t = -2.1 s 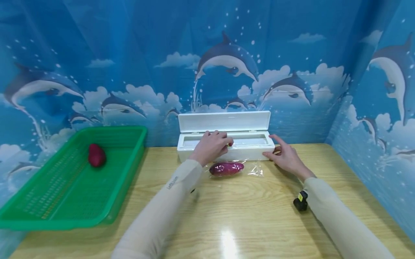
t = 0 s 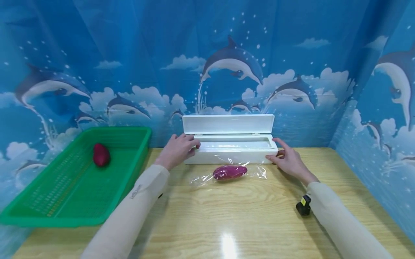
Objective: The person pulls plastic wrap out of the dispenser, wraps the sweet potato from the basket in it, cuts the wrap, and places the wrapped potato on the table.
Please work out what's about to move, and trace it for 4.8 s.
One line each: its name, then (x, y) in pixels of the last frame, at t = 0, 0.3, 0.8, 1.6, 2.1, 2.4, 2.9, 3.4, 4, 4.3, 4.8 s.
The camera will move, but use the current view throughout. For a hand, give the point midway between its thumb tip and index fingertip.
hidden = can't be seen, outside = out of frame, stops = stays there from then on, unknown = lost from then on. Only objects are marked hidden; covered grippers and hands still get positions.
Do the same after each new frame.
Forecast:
purple sweet potato in plastic wrap: (230, 172) (230, 172) (230, 172) (230, 172) (230, 172) (230, 172) (230, 172) (232, 177) (230, 178) (228, 176) (225, 183)
clear plastic wrap sheet: (229, 173) (229, 173) (229, 173) (229, 173) (229, 173) (229, 173) (229, 173) (240, 177) (228, 178) (221, 178) (222, 181)
left hand: (197, 151) (194, 151) (191, 151) (196, 152) (197, 163) (199, 187) (209, 183) (229, 181) (223, 172) (201, 175) (218, 170)
right hand: (270, 147) (269, 147) (269, 147) (270, 147) (274, 152) (277, 162) (273, 164) (262, 172) (240, 179) (239, 179) (233, 183)

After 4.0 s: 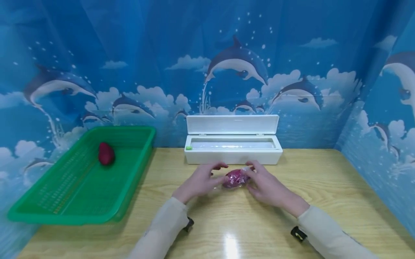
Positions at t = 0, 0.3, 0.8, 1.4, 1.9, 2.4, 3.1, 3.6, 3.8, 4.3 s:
purple sweet potato in plastic wrap: (235, 178) (234, 177) (230, 184) (233, 188) (235, 186) (235, 185) (281, 175) (323, 159) stops
left hand: (227, 172) (204, 175) (222, 171) (230, 185) (226, 186) (226, 186) (219, 155) stops
right hand: (244, 180) (242, 180) (237, 183) (238, 184) (240, 187) (238, 188) (282, 178) (324, 162) (326, 158) (323, 158)

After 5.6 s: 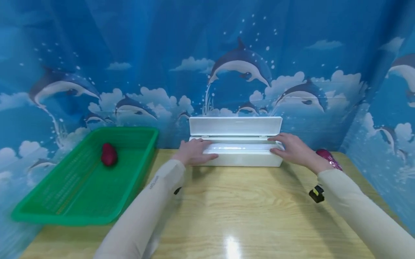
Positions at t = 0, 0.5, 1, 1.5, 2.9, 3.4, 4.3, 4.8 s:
clear plastic wrap sheet: hidden (235, 147) (235, 146) (233, 144) (235, 143) (235, 142) (237, 134) (237, 132)
left hand: (214, 148) (206, 144) (202, 143) (201, 143) (201, 141) (200, 134) (197, 120) (197, 116)
right hand: (269, 145) (264, 145) (267, 142) (268, 140) (269, 142) (271, 134) (276, 121) (279, 114)

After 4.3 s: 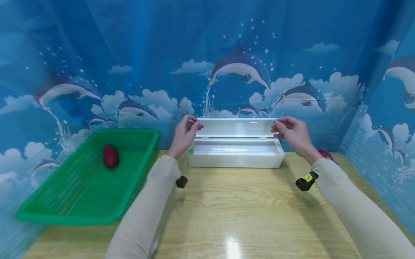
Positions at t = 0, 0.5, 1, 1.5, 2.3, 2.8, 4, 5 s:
clear plastic wrap sheet: (237, 135) (237, 133) (237, 130) (238, 126) (237, 121) (238, 118) (241, 135) (239, 182)
left hand: (198, 122) (197, 117) (196, 111) (195, 105) (195, 98) (194, 95) (192, 125) (201, 192)
right hand: (275, 122) (278, 115) (281, 108) (282, 102) (285, 94) (285, 90) (299, 119) (291, 197)

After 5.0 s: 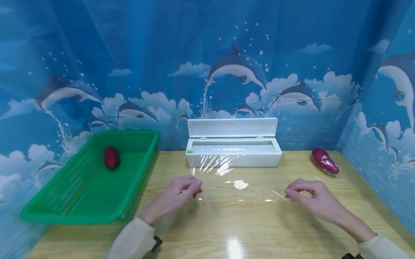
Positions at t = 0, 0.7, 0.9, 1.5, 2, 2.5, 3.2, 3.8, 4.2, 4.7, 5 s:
purple sweet potato: (112, 158) (112, 158) (112, 158) (112, 158) (112, 158) (112, 158) hidden hidden (114, 151) (114, 150) (112, 143)
clear plastic wrap sheet: (236, 181) (239, 187) (239, 189) (234, 190) stops
left hand: (199, 191) (204, 207) (205, 207) (199, 200) (165, 161) (142, 142) (128, 143) (122, 152) (119, 159) (118, 158) (116, 153)
right hand: (287, 194) (279, 208) (281, 206) (272, 187) (272, 194) stops

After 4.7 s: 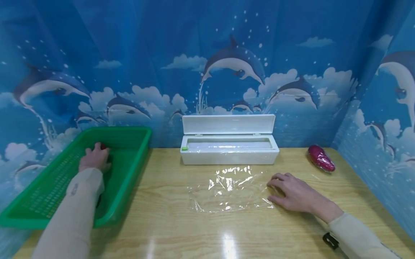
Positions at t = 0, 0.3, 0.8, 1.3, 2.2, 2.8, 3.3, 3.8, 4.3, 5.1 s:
purple sweet potato: (102, 150) (100, 142) (102, 132) (114, 126) (140, 126) (161, 139) (179, 154) (201, 169) (225, 176) (232, 185)
left hand: (109, 156) (106, 151) (107, 138) (117, 128) (142, 130) (162, 144) (180, 158) (201, 173) (225, 179) (231, 185)

